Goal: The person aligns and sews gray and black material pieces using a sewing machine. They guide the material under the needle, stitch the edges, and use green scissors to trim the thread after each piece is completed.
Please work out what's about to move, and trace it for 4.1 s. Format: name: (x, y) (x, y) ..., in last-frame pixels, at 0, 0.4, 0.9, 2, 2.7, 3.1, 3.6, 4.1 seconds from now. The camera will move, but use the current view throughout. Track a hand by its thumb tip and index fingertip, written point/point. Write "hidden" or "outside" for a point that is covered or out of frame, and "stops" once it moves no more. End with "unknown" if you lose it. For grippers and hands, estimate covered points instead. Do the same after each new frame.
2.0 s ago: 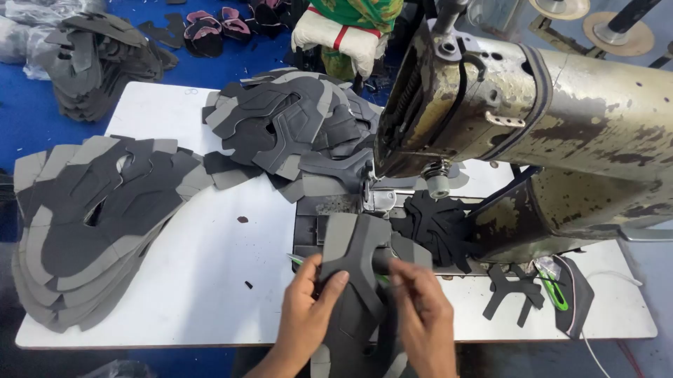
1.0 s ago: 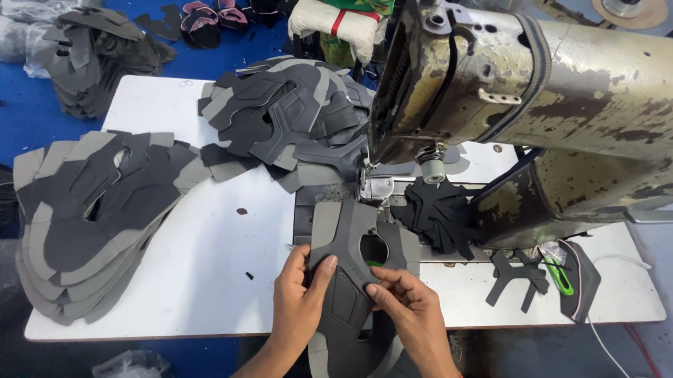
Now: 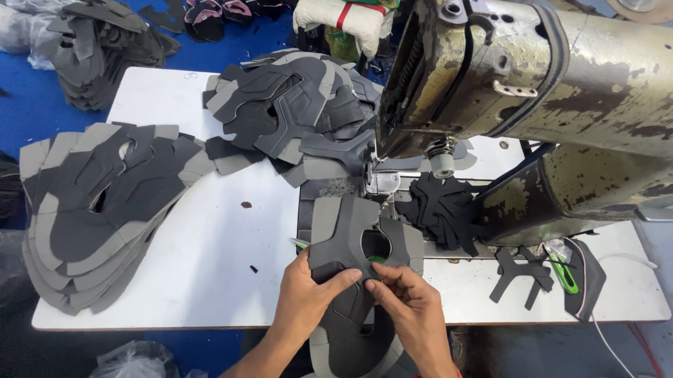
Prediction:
gray and black shoe upper: (360, 289) (360, 287) (362, 287) (369, 296) (381, 294) (381, 300) (381, 265) (375, 246)
black Y-shaped overlay piece: (348, 242) (347, 243) (346, 242) (356, 248) (354, 267) (361, 276) (367, 243) (369, 223)
left hand: (356, 273)/(345, 252) (354, 269)/(342, 254) (356, 270)/(343, 250) (330, 256)/(343, 255) (343, 266)/(341, 255) (348, 245)/(339, 225) (362, 210)/(359, 208) (362, 186)/(357, 186)
right hand: (373, 286)/(373, 269) (389, 275)/(374, 267) (388, 275)/(374, 266) (379, 285)/(373, 267) (384, 309)/(384, 281) (390, 316)/(388, 292) (396, 284)/(394, 259) (396, 262)/(394, 241)

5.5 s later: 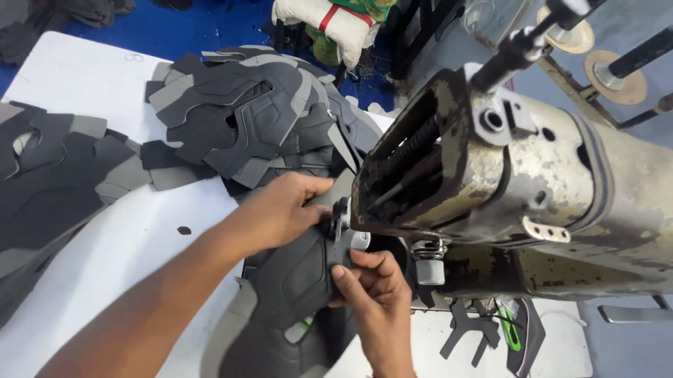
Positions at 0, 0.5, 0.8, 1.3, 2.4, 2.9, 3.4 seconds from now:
gray and black shoe upper: (305, 278) (292, 286) (288, 292) (290, 295) (290, 269) (352, 276) (358, 266)
black Y-shaped overlay piece: (336, 242) (329, 248) (324, 260) (323, 257) hidden hidden hidden
left hand: (328, 212)/(330, 205) (329, 258)/(309, 225) (323, 255)/(308, 228) (324, 257)/(306, 226) (322, 242)/(338, 204) (326, 245)/(319, 210) (325, 237)/(306, 214)
right hand: (338, 269)/(345, 260) (337, 269)/(346, 258) (342, 270)/(342, 254) (340, 272)/(341, 255) (331, 278)/(335, 282) (365, 327)/(382, 299) (421, 311)/(402, 288)

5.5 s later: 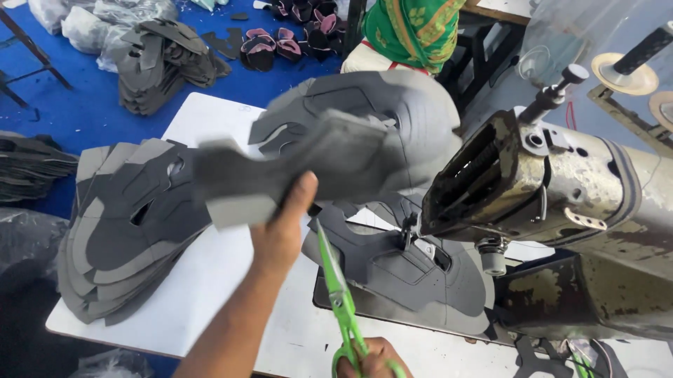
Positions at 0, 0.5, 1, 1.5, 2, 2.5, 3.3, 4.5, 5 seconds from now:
gray and black shoe upper: (405, 262) (413, 276) (400, 247) (393, 247) (399, 235) (405, 217) (394, 230) (422, 246) (430, 247)
gray and black shoe upper: (342, 147) (370, 134) stops
green scissors: hidden (365, 335) (399, 317) stops
black Y-shaped overlay piece: hidden hidden (406, 285) (407, 289) (408, 270) (418, 262) (386, 256) (397, 239) (414, 255)
left hand: (307, 180)/(308, 164) (388, 242)/(378, 229) (403, 288)/(394, 243) (393, 296)/(389, 255) (401, 272)/(395, 237) (408, 257)/(401, 221) (391, 271)/(400, 286) (408, 254)/(391, 235) (408, 242)/(405, 242)

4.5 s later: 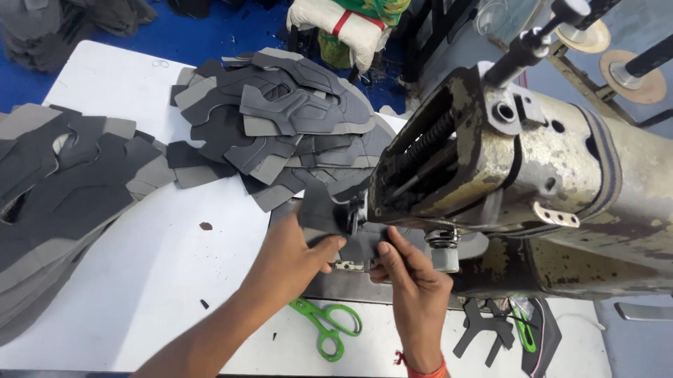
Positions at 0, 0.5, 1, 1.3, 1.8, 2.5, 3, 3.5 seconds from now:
gray and black shoe upper: (363, 231) (371, 232) (373, 234) (380, 232) (371, 213) (331, 178) stops
black Y-shaped overlay piece: (336, 223) (355, 240) (355, 244) (357, 238) (355, 223) (327, 189) stops
left hand: (344, 243)/(328, 220) (343, 230)/(341, 228) (345, 247)/(338, 208) (346, 241)/(344, 204) (341, 220)/(348, 189) (309, 293)/(307, 251) (275, 346)/(276, 332) (334, 342)/(334, 322)
right hand: (387, 252)/(391, 232) (390, 258)/(392, 236) (381, 265)/(387, 240) (378, 266)/(386, 240) (384, 250)/(393, 231) (434, 265)/(437, 258) (431, 249)/(430, 247) (418, 345)/(397, 332)

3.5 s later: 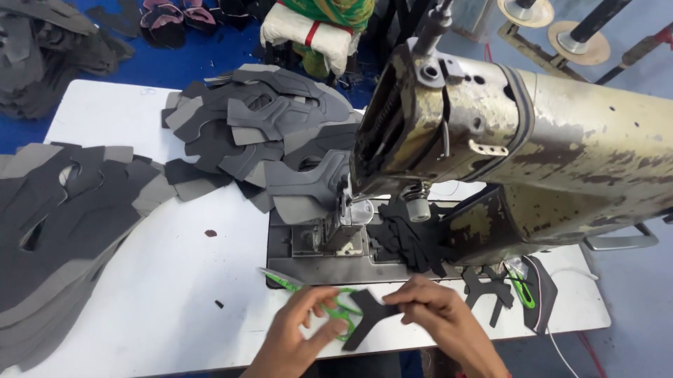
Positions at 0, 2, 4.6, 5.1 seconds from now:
gray and black shoe upper: (55, 223) (55, 223) (354, 300) (342, 303)
black Y-shaped overlay piece: (370, 313) hidden hidden (378, 283)

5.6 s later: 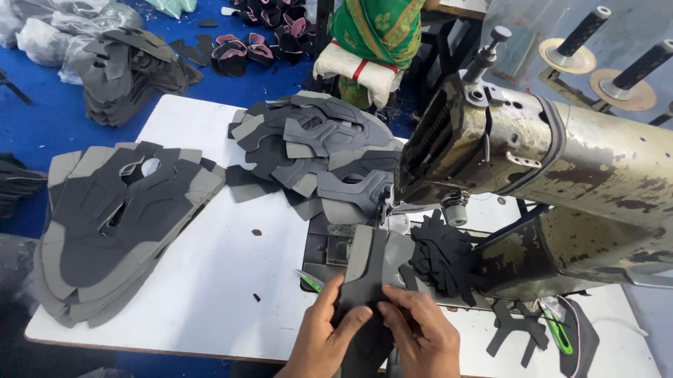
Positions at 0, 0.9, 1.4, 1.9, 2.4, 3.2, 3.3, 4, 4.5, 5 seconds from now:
gray and black shoe upper: (373, 313) (357, 316) (357, 317) (356, 321) (358, 319) (356, 319) (356, 320) (359, 319) (365, 316) (372, 325)
black Y-shaped overlay piece: (370, 283) (353, 268) (353, 269) (354, 272) (351, 274) (345, 275) (345, 274) (351, 277) (357, 279) (354, 298)
left hand: (366, 306)/(354, 273) (340, 282)/(341, 284) (341, 284)/(339, 288) (343, 286)/(342, 293) (355, 296)/(355, 290) (357, 300)/(348, 292) (358, 300)/(349, 292) (364, 309)/(354, 300) (349, 287)/(334, 241) (349, 292)/(352, 259)
right hand: (384, 309)/(388, 291) (397, 310)/(384, 296) (385, 312)/(380, 298) (383, 314)/(380, 301) (381, 320)/(381, 305) (395, 306)/(378, 300) (394, 308)/(377, 300) (378, 314)/(373, 296) (385, 319)/(381, 301) (385, 335)/(382, 314)

